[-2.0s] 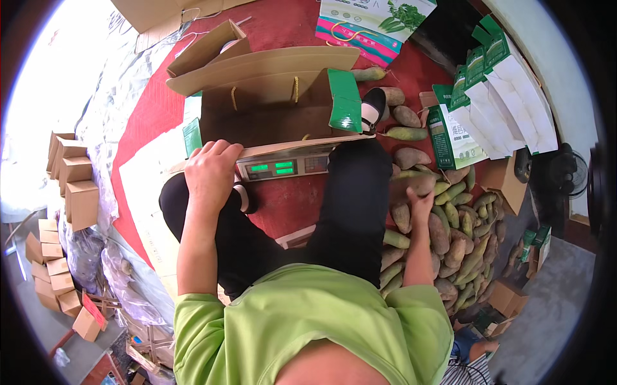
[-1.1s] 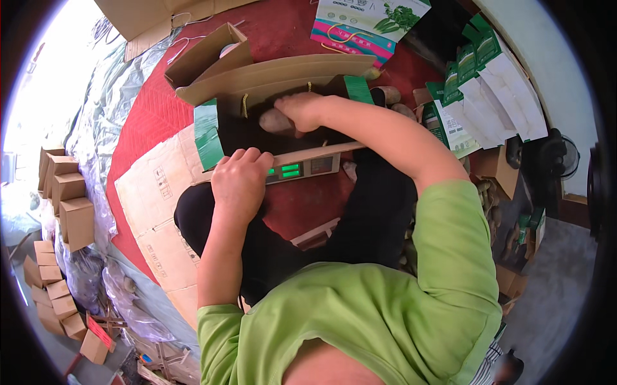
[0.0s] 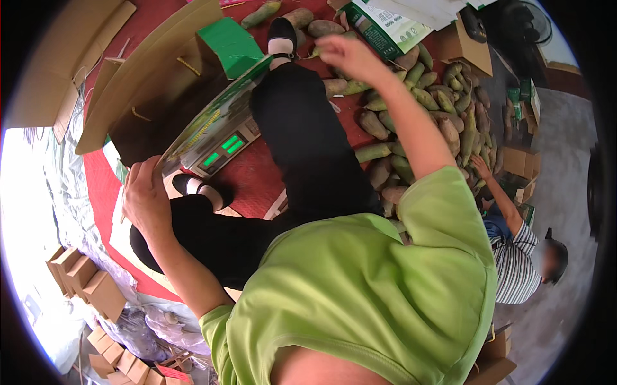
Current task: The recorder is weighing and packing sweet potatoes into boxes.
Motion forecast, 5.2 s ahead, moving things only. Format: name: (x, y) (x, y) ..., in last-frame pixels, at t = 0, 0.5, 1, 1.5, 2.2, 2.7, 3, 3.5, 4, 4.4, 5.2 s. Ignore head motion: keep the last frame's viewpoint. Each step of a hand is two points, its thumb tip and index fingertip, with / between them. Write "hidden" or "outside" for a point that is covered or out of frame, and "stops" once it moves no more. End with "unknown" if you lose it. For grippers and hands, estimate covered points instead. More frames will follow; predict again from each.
green and white cardboard gift box: (178, 106) (184, 95) (175, 94) (168, 105) (161, 112) (163, 112) (179, 98) (184, 91) (177, 99) (170, 97) (168, 113)
green sweet potato: (373, 152) (379, 149) (378, 152) (367, 121) hidden hidden hidden hidden hidden hidden hidden
long green sweet potato: hidden (416, 156) (416, 156) (416, 156) hidden hidden hidden (420, 157) (406, 152) (398, 128) (164, 83)
right hand: (322, 57)/(317, 45) (352, 164)/(355, 153) (355, 161)/(351, 155) (369, 134)/(374, 117) (188, 28)/outside (157, 78)/(147, 59) (324, 63)/(322, 56) (392, 148)/(393, 137) (416, 166)/(426, 153) (406, 141)/(417, 132) (198, 69)/(191, 35)

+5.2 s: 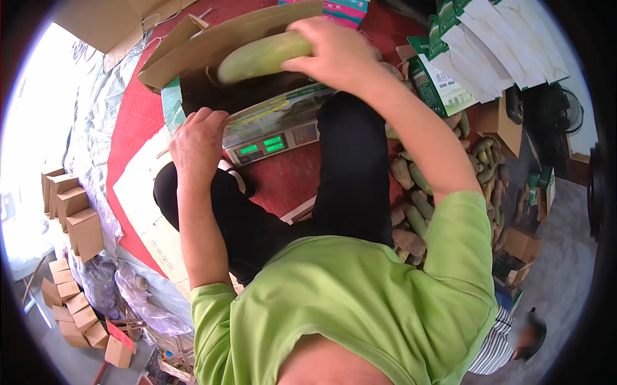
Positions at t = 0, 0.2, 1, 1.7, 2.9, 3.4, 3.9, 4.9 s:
green and white cardboard gift box: (246, 87) (245, 84) (262, 87) (251, 80) (239, 89) (261, 84) (263, 81) (255, 88)
green sweet potato: (422, 205) (422, 205) (419, 201) (418, 200) (238, 94) hidden hidden hidden
green sweet potato: (416, 221) (416, 221) (416, 221) (416, 221) (416, 221) (416, 221) (409, 211) (409, 206)
left hand: (222, 121)/(223, 118) (220, 122)/(221, 118) (214, 116)/(214, 110) (218, 120)/(221, 115) (222, 133)/(229, 124) (217, 117)/(219, 106) (205, 110)/(206, 99) (219, 111)/(214, 101)
right hand: (292, 62)/(296, 31) (285, 70)/(280, 45) (421, 206)/(429, 197) (425, 214)/(436, 209) (275, 65)/(261, 32) (406, 139)/(410, 126) (412, 212)/(416, 195) (407, 214)/(415, 198)

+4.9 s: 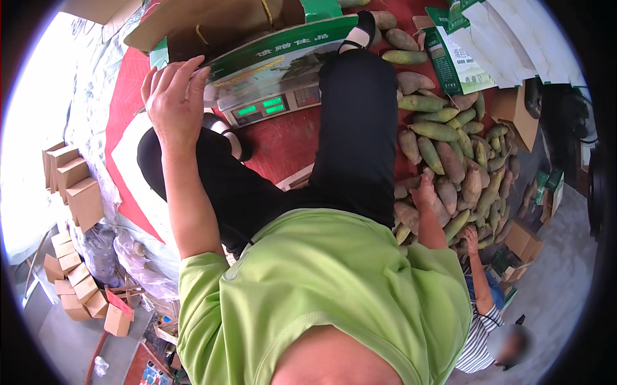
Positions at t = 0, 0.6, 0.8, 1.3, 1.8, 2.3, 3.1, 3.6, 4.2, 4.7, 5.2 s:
green and white cardboard gift box: (246, 43) (184, 58) (178, 62) (210, 65) (274, 58) (278, 46) (269, 52) (221, 79) (187, 85) (181, 82) (207, 82)
green sweet potato: (415, 184) (439, 94) (444, 15) (260, 31) hidden hidden hidden hidden hidden hidden hidden
long brown sweet potato: (408, 217) (408, 217) (408, 217) (408, 217) (408, 217) (420, 172) (414, 174) (433, 139) outside hidden hidden
left hand: (206, 68)/(200, 58) (212, 71)/(205, 63) (213, 70)/(205, 61) (207, 71)/(201, 62) (201, 67)/(199, 58) (178, 72)/(181, 64) (194, 67)/(193, 61) (190, 66)/(189, 60) (192, 64)/(190, 59) (187, 67)/(187, 63) (188, 69)/(186, 64)
right hand: (411, 192)/(421, 176) (441, 98)/(462, 82) (460, 30)/(491, 9) outside (406, 150)/(408, 145) (417, 180)/(433, 179) (411, 178)/(429, 171) (437, 144)/(457, 137) (423, 16)/outside (315, 2)/outside (412, 96)/(415, 87)

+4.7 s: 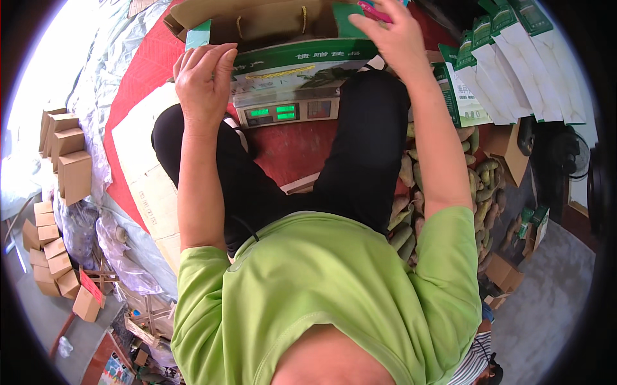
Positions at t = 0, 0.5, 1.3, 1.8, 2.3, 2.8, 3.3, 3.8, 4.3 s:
green and white cardboard gift box: (280, 46) (285, 51) (277, 44) (280, 43) (268, 35) (184, 64) (146, 190) (186, 236) (172, 247)
left hand: (234, 50)/(233, 47) (234, 52)/(232, 47) (250, 64)/(242, 52) (249, 68)/(249, 64) (225, 71)/(229, 72) (133, 130)/(130, 133) (126, 252)/(128, 249) (139, 247)/(139, 247) (225, 109)/(225, 102)
right hand: (358, 22)/outside (417, 121)/(421, 113) (403, 130)/(405, 124) outside outside outside (139, 155)/(142, 150) (177, 215)/(179, 207) (254, 20)/(255, 20)

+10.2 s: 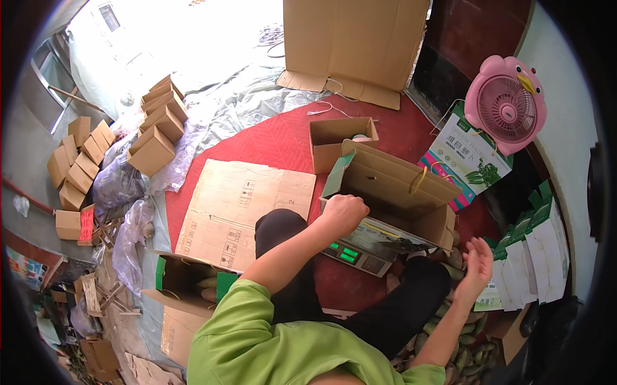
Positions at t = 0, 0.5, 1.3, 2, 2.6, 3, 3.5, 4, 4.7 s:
green and white cardboard gift box: (390, 202) (394, 203) (395, 206) (392, 207) (387, 204) (391, 210) (402, 216) (392, 206) (395, 208)
plump brown sweet potato: hidden hidden hidden (449, 307) (421, 221) (410, 228) stops
right hand: (468, 251)/(474, 240) (412, 306)/(414, 302) (389, 327)/(394, 322) (446, 311)/(465, 305) (431, 231)/(443, 207) (436, 227)/(440, 216) (416, 321)/(419, 318) (379, 339)/(382, 333) (411, 328)/(419, 325)

